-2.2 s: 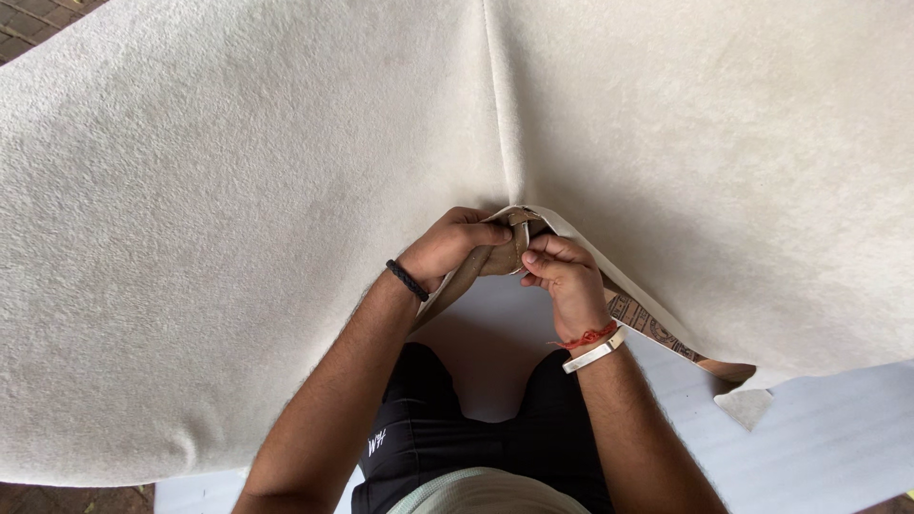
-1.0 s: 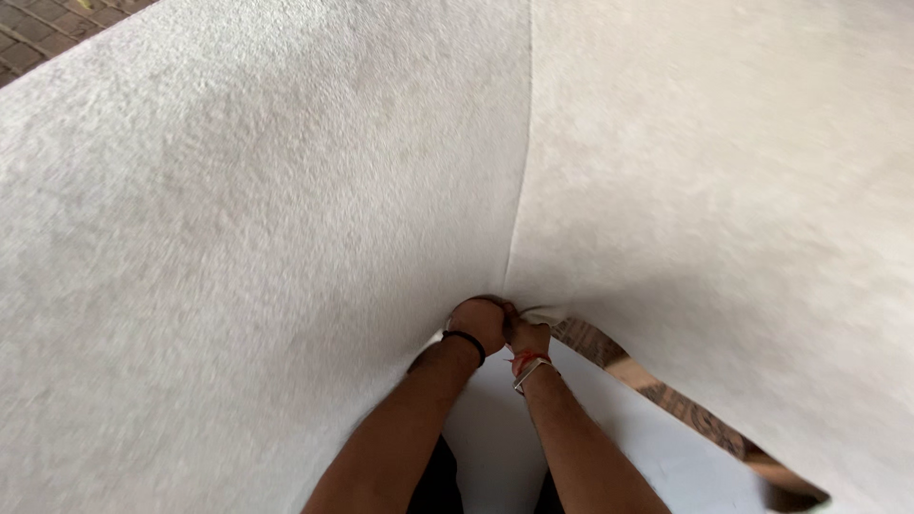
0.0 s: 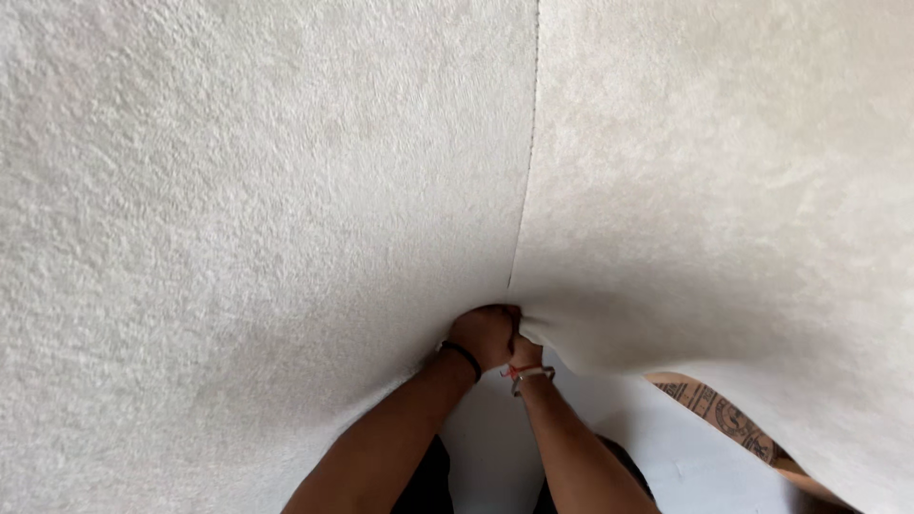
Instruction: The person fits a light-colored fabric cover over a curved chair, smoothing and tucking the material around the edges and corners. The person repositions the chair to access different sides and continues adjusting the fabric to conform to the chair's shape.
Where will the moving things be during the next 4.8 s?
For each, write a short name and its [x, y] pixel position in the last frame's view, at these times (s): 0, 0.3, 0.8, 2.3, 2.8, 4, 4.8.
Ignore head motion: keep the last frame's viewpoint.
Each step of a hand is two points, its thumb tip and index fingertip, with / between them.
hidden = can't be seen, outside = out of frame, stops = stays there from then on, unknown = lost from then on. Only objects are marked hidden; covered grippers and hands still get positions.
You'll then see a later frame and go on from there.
cream fabric chair cover: [536, 93] [536, 73] [526, 108] [523, 148] [523, 167] [534, 80] [536, 98]
left hand: [506, 342]/[510, 324] [500, 324]/[504, 305] [512, 344]/[519, 335] [498, 285]/[510, 258] [487, 157]/[518, 64] [512, 282]/[507, 278] [530, 279]/[511, 279]
right hand: [505, 301]/[500, 298] [499, 284]/[488, 279] [515, 314]/[510, 324] [532, 352]/[538, 346] [531, 351]/[545, 342] [497, 261]/[490, 275] [509, 283]/[508, 288]

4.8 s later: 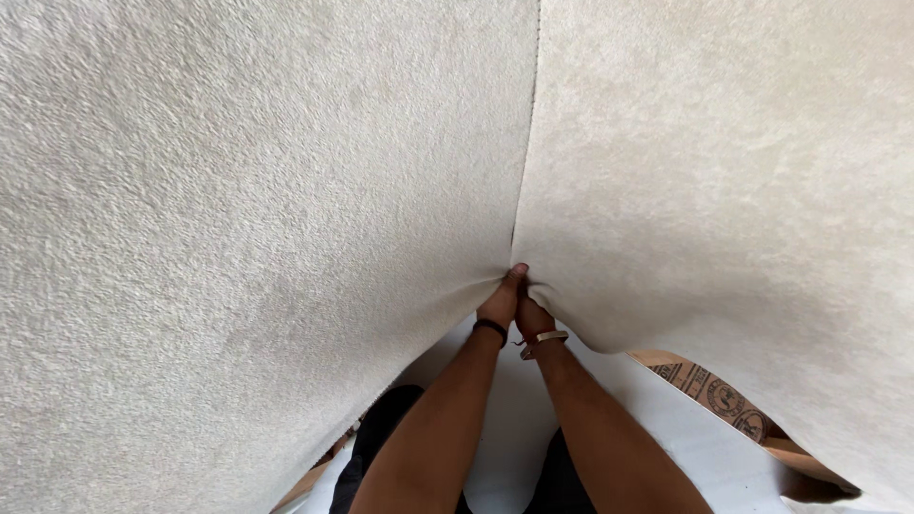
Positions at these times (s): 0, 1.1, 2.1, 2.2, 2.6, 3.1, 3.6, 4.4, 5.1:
cream fabric chair cover: [536, 86] [547, 74] [543, 12] [539, 41] [539, 81] [531, 73] [530, 42] [540, 46] [533, 33]
left hand: [530, 260]/[512, 263] [536, 250]/[521, 234] [540, 285]/[518, 288] [540, 290]/[516, 294] [536, 301]/[522, 299] [534, 296]/[508, 296] [541, 317]/[566, 309] outside [546, 54]/outside
right hand: [510, 266]/[508, 272] [479, 291]/[505, 254] [472, 149]/[547, 21] [463, 145]/[537, 31] [483, 188]/[536, 116] [468, 81]/outside [507, 108]/[529, 38] outside [547, 43]/outside

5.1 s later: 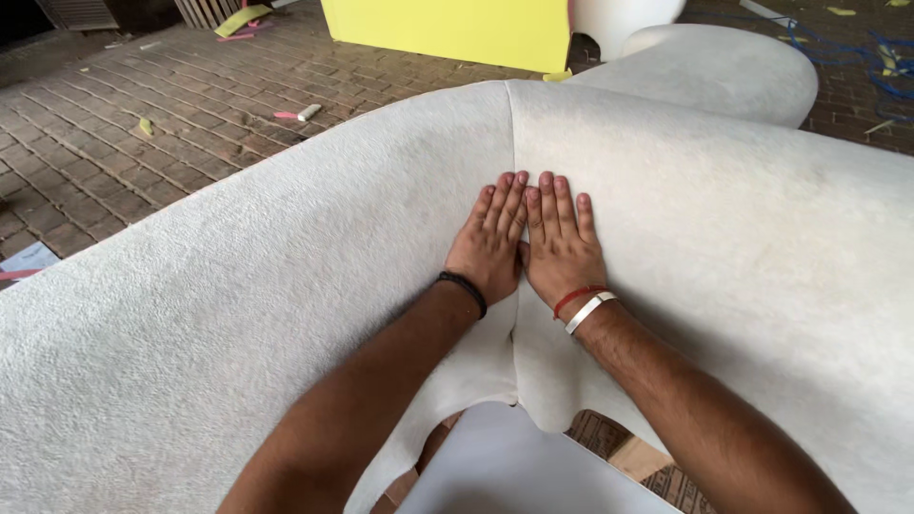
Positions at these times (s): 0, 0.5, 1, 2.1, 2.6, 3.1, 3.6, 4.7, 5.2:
left hand: [525, 246]/[527, 191] [518, 287]/[521, 232] [508, 360]/[513, 298] [473, 397]/[491, 362] [466, 398]/[485, 361] [464, 388]/[469, 365] [491, 416]/[487, 416] [488, 419]/[485, 415] [493, 415]/[493, 407]
right hand: [525, 239]/[538, 189] [514, 283]/[528, 231] [512, 365]/[521, 296] [503, 404]/[499, 366] [515, 395]/[501, 367] [529, 415]/[516, 376] [500, 415]/[504, 402] [497, 408]/[500, 395] [494, 383]/[497, 367]

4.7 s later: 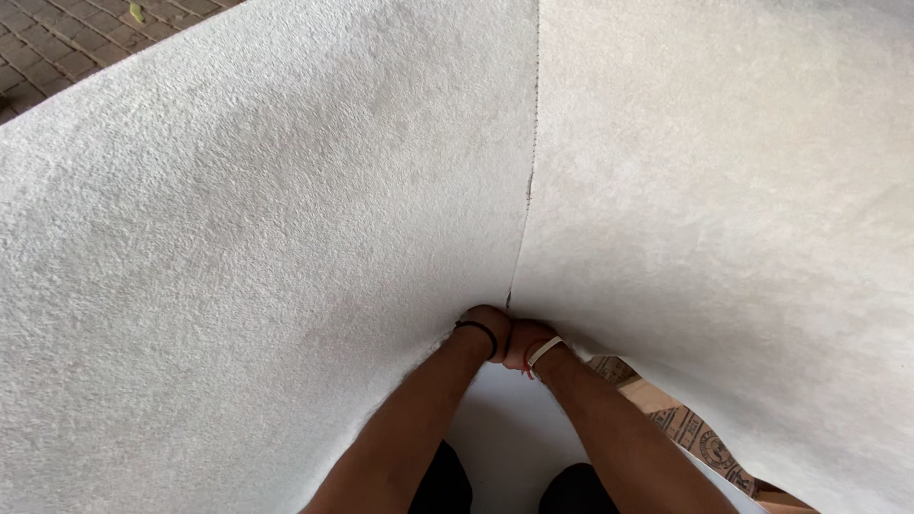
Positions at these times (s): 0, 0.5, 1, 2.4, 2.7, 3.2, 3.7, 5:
cream fabric chair cover: [534, 150] [541, 134] [536, 134] [536, 170] [585, 214] [725, 282] [554, 236] [329, 321]
left hand: [492, 351]/[490, 345] [497, 348]/[499, 339] [546, 261]/[540, 206] [576, 277]/[562, 221] [572, 292]/[548, 222] [550, 281]/[517, 213] [511, 355]/[506, 289] outside/[71, 503]
right hand: [503, 340]/[507, 326] [501, 314]/[506, 297] [496, 252]/[494, 241] [497, 373]/[499, 356] outside outside [686, 452]/[799, 432] [336, 472]/[346, 453]

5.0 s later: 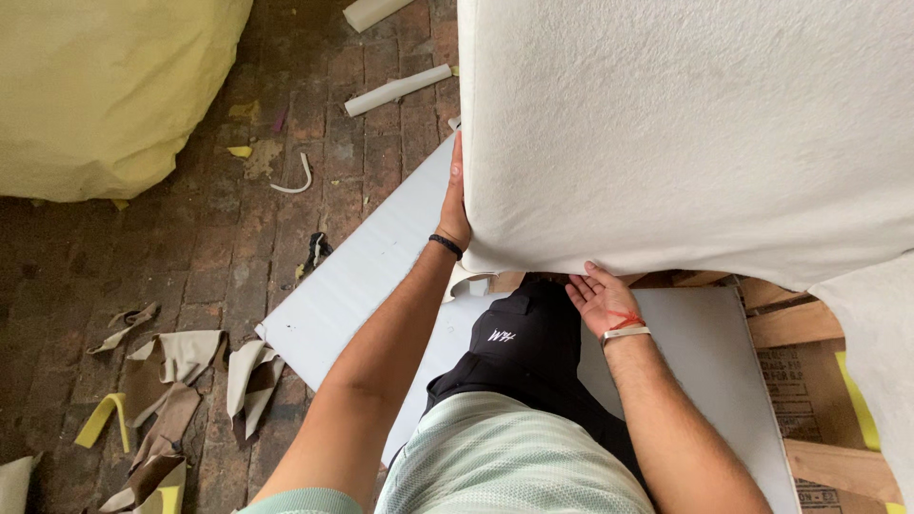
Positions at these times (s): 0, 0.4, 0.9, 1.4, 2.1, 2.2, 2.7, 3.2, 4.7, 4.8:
cream fabric chair cover: [714, 150] [708, 160] [715, 169] [683, 178] [727, 167] [723, 169] [805, 175] outside outside outside
left hand: [456, 163]/[461, 133] [453, 178]/[459, 147] [463, 273]/[470, 258] [459, 335]/[459, 328] [512, 315]/[514, 310] [511, 314]/[511, 307] [598, 210]/[599, 155] [619, 304]/[663, 262] [799, 307]/[856, 288] [798, 304]/[849, 287]
right hand: [585, 258]/[584, 257] [539, 268]/[537, 248] [507, 276]/[512, 252] [472, 288]/[480, 276] [644, 277]/[650, 249] [661, 277]/[662, 256] [650, 272]/[647, 254] [734, 303]/[738, 276] outside outside

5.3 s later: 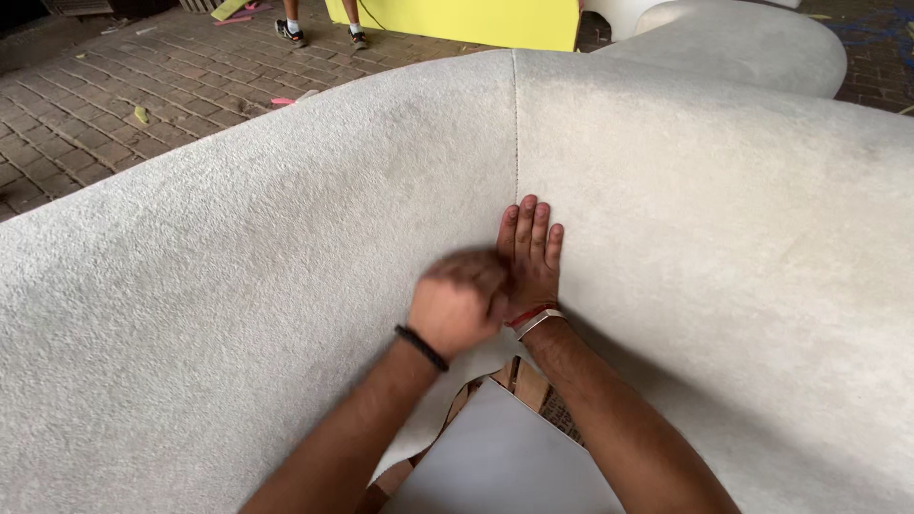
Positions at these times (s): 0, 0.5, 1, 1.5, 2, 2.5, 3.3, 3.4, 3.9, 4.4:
cream fabric chair cover: [516, 214] [521, 216] [484, 190] [501, 191] [516, 230] [501, 247] [477, 198] [479, 200] [494, 211] [494, 212]
left hand: [497, 285]/[498, 270] [536, 174]/[523, 102] [492, 178]/[473, 94] [482, 201]/[471, 127] [503, 63]/[491, 61] [492, 77]/[481, 65] [457, 256]/[476, 186] [458, 264]/[477, 200] [493, 284]/[495, 222] [495, 288]/[494, 223]
right hand: [484, 249]/[518, 206] [474, 285]/[510, 234] [515, 227]/[501, 199] [448, 94]/[459, 62] [505, 78]/[514, 61] [486, 103]/[508, 67] [517, 262]/[492, 189] [513, 270]/[493, 193] [502, 288]/[507, 210] [507, 299]/[508, 218]

